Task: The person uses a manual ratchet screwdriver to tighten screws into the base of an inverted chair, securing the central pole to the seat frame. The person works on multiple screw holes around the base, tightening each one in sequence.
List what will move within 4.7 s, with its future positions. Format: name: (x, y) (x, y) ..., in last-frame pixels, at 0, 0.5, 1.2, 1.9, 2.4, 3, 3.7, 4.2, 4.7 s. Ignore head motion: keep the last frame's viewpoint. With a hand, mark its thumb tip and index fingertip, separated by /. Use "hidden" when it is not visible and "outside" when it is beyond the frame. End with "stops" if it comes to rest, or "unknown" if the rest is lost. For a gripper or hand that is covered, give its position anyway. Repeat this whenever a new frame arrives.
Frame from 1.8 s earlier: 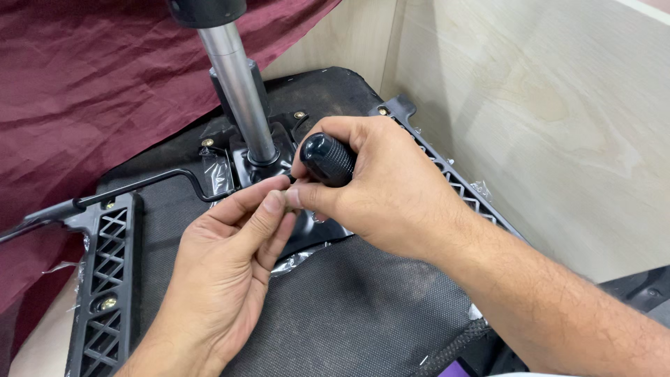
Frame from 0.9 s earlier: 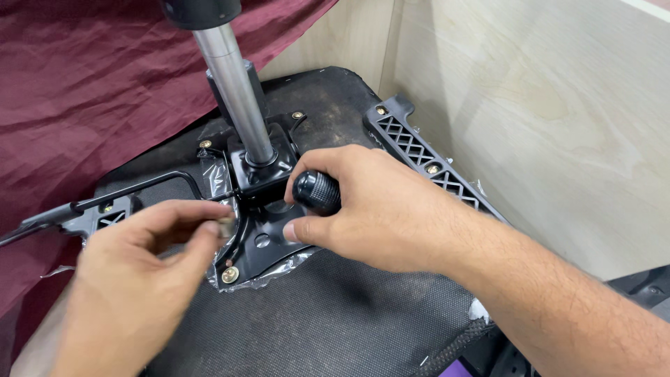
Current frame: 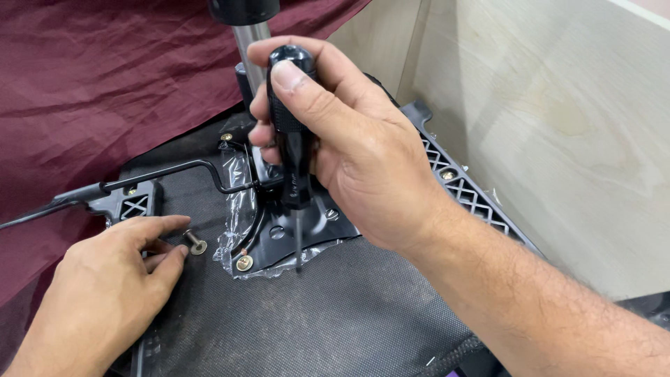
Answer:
black-handled screwdriver: (294, 152) (311, 166) (297, 160) (290, 191) (301, 170) (303, 168) (286, 195) (279, 187) (295, 216)
brass bolt: (192, 238) (192, 238) (216, 235) (245, 232) (242, 211) (250, 199) (133, 240) (137, 259) (194, 292)
flat metal washer: (199, 247) (196, 254) (211, 242) (235, 222) (245, 213) (257, 200) (146, 241) (138, 262) (187, 294)
left hand: (181, 250)/(180, 220) (197, 260)/(193, 247) (201, 242)/(199, 235) (215, 231)/(235, 222) (220, 222)/(232, 200) (248, 217)/(245, 192) (132, 245)/(126, 242) (138, 270)/(134, 258) (198, 312)/(189, 290)
right hand: (292, 68)/(253, 52) (279, 81)/(251, 63) (252, 144)/(242, 142) (257, 225)/(261, 227) (251, 195)/(260, 208) (251, 199)/(263, 212) (250, 226)/(257, 232) (238, 201)/(254, 211) (238, 161)/(225, 179)

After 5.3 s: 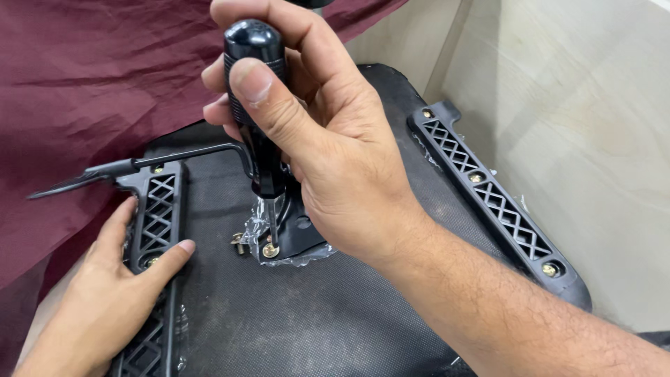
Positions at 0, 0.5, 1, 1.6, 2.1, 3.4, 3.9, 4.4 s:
black-handled screwdriver: (262, 141) (249, 151) (237, 155) (208, 120) (213, 167) (210, 155) (202, 156) (204, 164)
left hand: (186, 253)/(124, 211) (199, 240)/(146, 200) (195, 239)/(139, 196) (197, 244)/(135, 199) (198, 238)/(141, 194) (251, 208)/(256, 180) (242, 193)/(251, 179) (247, 200)/(241, 185)
right hand: (269, 93)/(244, 51) (209, 106)/(212, 56) (190, 105)/(193, 49) (166, 146)/(187, 55) (177, 100)/(158, 73) (210, 69)/(136, 99) (169, 101)/(159, 69) (185, 129)/(165, 91)

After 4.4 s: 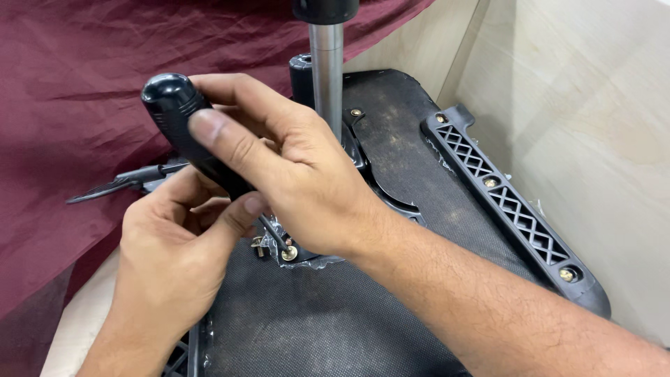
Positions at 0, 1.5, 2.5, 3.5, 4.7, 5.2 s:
black-handled screwdriver: (218, 165) (213, 132) (221, 134) (213, 139) (204, 151) (220, 153)
left hand: (260, 201)/(253, 186) (260, 198)/(262, 175) (268, 205)/(259, 187) (272, 201)/(252, 188) (269, 206)/(248, 163) (277, 204)/(260, 160)
right hand: (200, 132)/(180, 97) (183, 152)/(197, 114) (208, 174)/(213, 132) (192, 178)/(208, 108) (182, 196)/(203, 110) (195, 190)/(210, 139)

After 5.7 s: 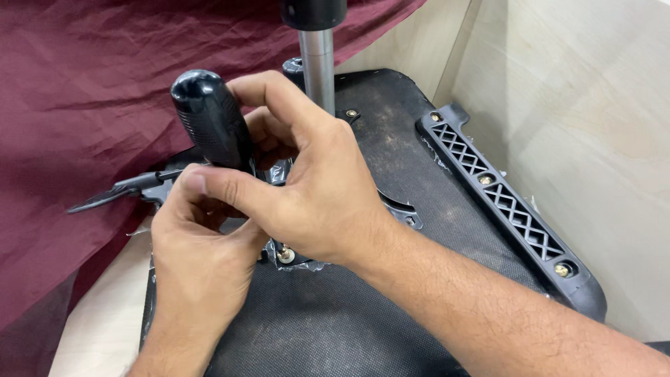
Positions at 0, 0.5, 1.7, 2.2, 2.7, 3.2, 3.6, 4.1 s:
black-handled screwdriver: (228, 147) (197, 165) (207, 125) (216, 136) (244, 118) (321, 139) (305, 152) (301, 196)
left hand: (280, 195)/(254, 187) (264, 207)/(248, 180) (261, 198)/(249, 159) (268, 201)/(240, 180) (285, 266)/(280, 250) (289, 267)/(289, 250) (273, 257)/(253, 255) (274, 257)/(276, 242)
right hand: (198, 178)/(215, 110) (194, 209)/(215, 133) (186, 154)/(198, 104) (191, 170)/(212, 104) (240, 133)/(220, 81) (316, 106)/(293, 58) (302, 156)/(289, 141) (294, 212)/(307, 183)

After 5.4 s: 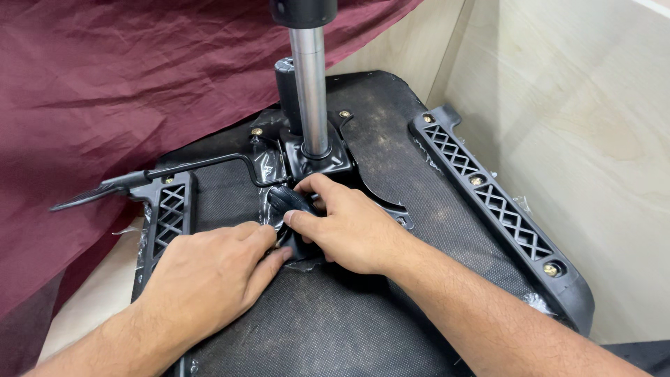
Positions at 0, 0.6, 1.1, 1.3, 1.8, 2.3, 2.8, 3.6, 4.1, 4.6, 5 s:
black-handled screwdriver: (295, 204) (292, 204) (295, 205) (295, 205) (294, 206) (293, 205) (294, 208) (274, 260) (273, 206) (275, 196) (273, 197)
brass bolt: hidden hidden hidden (269, 254) (261, 246) (253, 239) (245, 231) (221, 226) (242, 227) stops
flat metal washer: (279, 258) (279, 258) (279, 258) (279, 258) (279, 258) (279, 258) (279, 258) (262, 240) (252, 229) (248, 229) (246, 228)
left hand: (287, 258)/(272, 244) (289, 249)/(259, 259) (284, 255)/(262, 253) (292, 260)/(255, 264) (281, 251)/(256, 257) (277, 255)/(263, 245) (243, 251)/(239, 238) (207, 218)/(216, 211) (220, 226)/(242, 220) (221, 222)/(245, 213) (228, 233)/(247, 219)
right hand: (287, 219)/(296, 197) (287, 220)/(296, 198) (288, 220)/(295, 199) (288, 222)/(295, 200) (287, 221)/(296, 200) (286, 220)/(295, 198) (280, 229)/(292, 202) (281, 287)/(282, 252) (260, 233)/(261, 223) (255, 225)/(256, 222) (254, 222)/(257, 219)

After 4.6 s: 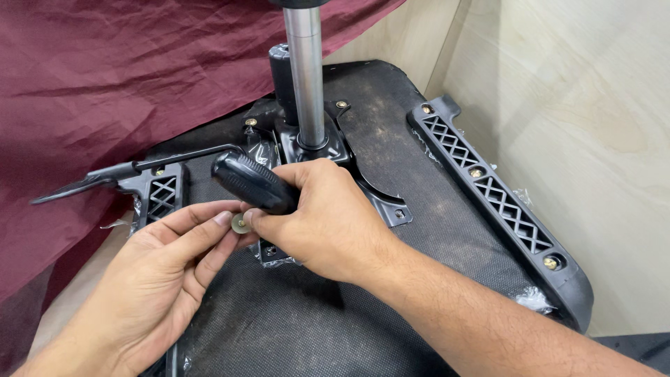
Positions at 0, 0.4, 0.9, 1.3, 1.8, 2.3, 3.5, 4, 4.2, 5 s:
black-handled screwdriver: (269, 190) (267, 190) (317, 160) (393, 127) (393, 155) (389, 155) (395, 36) (401, 37) (395, 29) outside
brass bolt: (240, 222) (240, 225) (212, 232) hidden hidden hidden (218, 226) stops
flat metal washer: (241, 223) (239, 223) (216, 231) hidden hidden hidden (220, 221) stops
left hand: (214, 216)/(239, 207) (221, 227)/(241, 212) (205, 235)/(215, 223) (229, 203)/(223, 173) (337, 108)/(303, 66) (336, 95)/(321, 103) (330, 74)/(326, 105) (327, 69)/(319, 106) (327, 64)/(317, 100) (327, 70)/(321, 101)
right hand: (249, 219)/(250, 216) (247, 216)/(250, 213) (297, 183)/(306, 172) (373, 151)/(389, 148) (374, 136)/(368, 135) (374, 133)/(365, 137) (386, 26)/outside (387, 26)/outside (388, 7)/outside outside

